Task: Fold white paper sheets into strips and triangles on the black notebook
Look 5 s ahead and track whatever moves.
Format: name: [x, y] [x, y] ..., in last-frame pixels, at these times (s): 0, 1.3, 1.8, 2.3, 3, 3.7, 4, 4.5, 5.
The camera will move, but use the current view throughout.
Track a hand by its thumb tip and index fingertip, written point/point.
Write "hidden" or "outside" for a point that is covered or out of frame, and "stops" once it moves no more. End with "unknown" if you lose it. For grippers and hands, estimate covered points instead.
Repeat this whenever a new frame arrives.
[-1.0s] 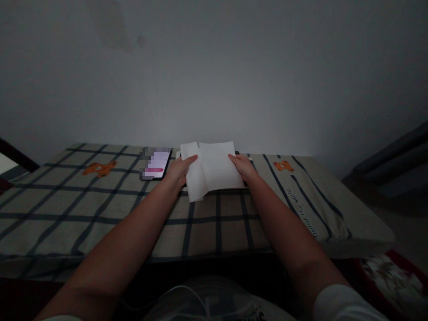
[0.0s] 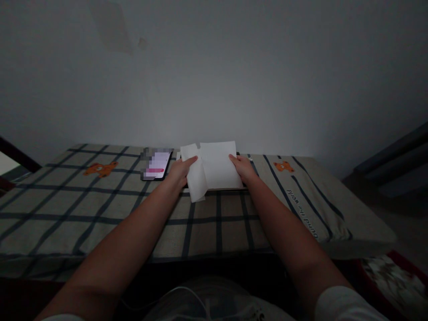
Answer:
left hand: [198, 159]/[197, 156] [209, 175]/[208, 167] [206, 175]/[208, 169] [205, 174]/[209, 167] [205, 173]/[207, 165] [206, 173]/[207, 165] [207, 172]/[208, 170] stops
right hand: [229, 155]/[227, 160] [232, 158]/[234, 162] [225, 162]/[224, 147] [211, 173]/[210, 163] stops

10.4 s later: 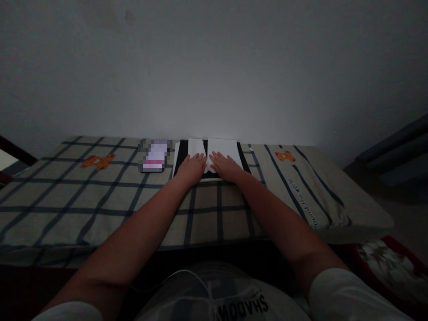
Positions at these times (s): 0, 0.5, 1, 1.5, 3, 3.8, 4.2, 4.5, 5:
creased white paper sheet: [197, 155] [197, 155] [197, 156] [196, 153] [204, 146] [212, 150] [213, 149] [210, 150] [204, 156]
flat white paper sheet: [224, 156] [225, 156] [226, 157] [228, 156] [238, 165] stops
left hand: [205, 165]/[207, 158] [205, 165]/[207, 158] [205, 165]/[207, 158] [208, 166]/[207, 155] [188, 142]/[177, 127] [200, 147]/[201, 150] [201, 148]/[201, 148] [198, 148]/[196, 149] [193, 153]/[187, 139]
right hand: [211, 166]/[209, 156] [213, 167]/[209, 157] [214, 167]/[211, 157] [217, 168]/[214, 155] [221, 144]/[219, 151] [227, 144]/[228, 150] [228, 145]/[228, 151] [227, 147]/[228, 155] [225, 157]/[223, 159]

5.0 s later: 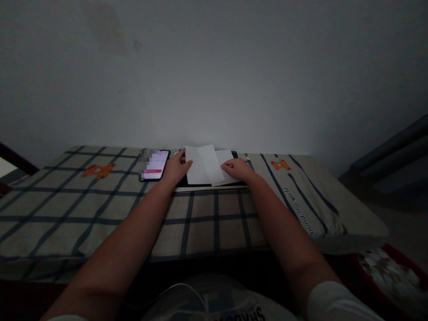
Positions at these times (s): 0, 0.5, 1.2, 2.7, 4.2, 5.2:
creased white paper sheet: [203, 165] [214, 159] [226, 146] [200, 152] [208, 167] [210, 172]
flat white paper sheet: [225, 167] [225, 167] [214, 175] [209, 157] stops
left hand: [192, 162]/[186, 149] [198, 157]/[191, 146] [207, 175]/[210, 173] [188, 152]/[190, 150] [197, 159]/[197, 151] [199, 160]/[203, 155]
right hand: [223, 166]/[221, 168] [225, 158]/[225, 157] [237, 148]/[236, 152] [214, 166]/[209, 165] [225, 158]/[225, 159] [225, 158]/[225, 159]

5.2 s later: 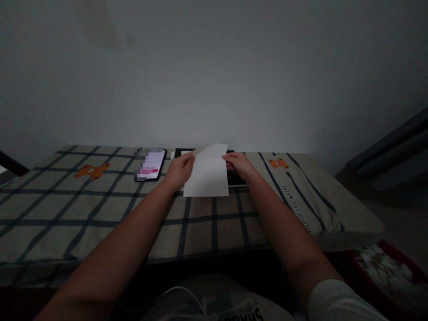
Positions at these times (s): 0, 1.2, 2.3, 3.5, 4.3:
creased white paper sheet: [208, 171] [206, 173] [204, 177] [203, 188] [205, 196]
left hand: [196, 159]/[200, 154] [205, 169]/[201, 154] [197, 155]/[198, 158] [195, 156]/[195, 159] [201, 158]/[200, 165]
right hand: [222, 157]/[222, 158] [213, 162]/[214, 166] [212, 167]/[212, 170] [210, 173]/[211, 176] [206, 172]/[207, 176]

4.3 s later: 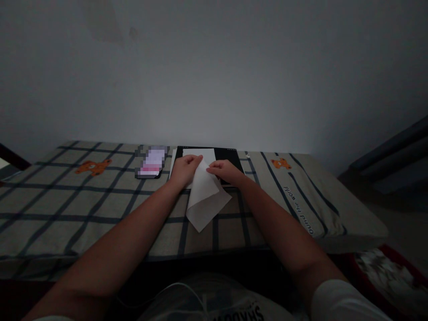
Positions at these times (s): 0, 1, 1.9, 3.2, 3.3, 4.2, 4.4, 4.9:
creased white paper sheet: [206, 194] [208, 193] [207, 195] [207, 196] [207, 193] [207, 172] stops
left hand: [203, 157]/[202, 163] [201, 155]/[203, 159] [203, 155]/[200, 156] [199, 155]/[197, 156] [201, 154]/[201, 157] [204, 159]/[201, 162] stops
right hand: [207, 170]/[209, 174] [207, 168]/[211, 175] [207, 169]/[208, 175] [206, 172]/[206, 176] [208, 170]/[208, 173] [216, 163]/[215, 165] stops

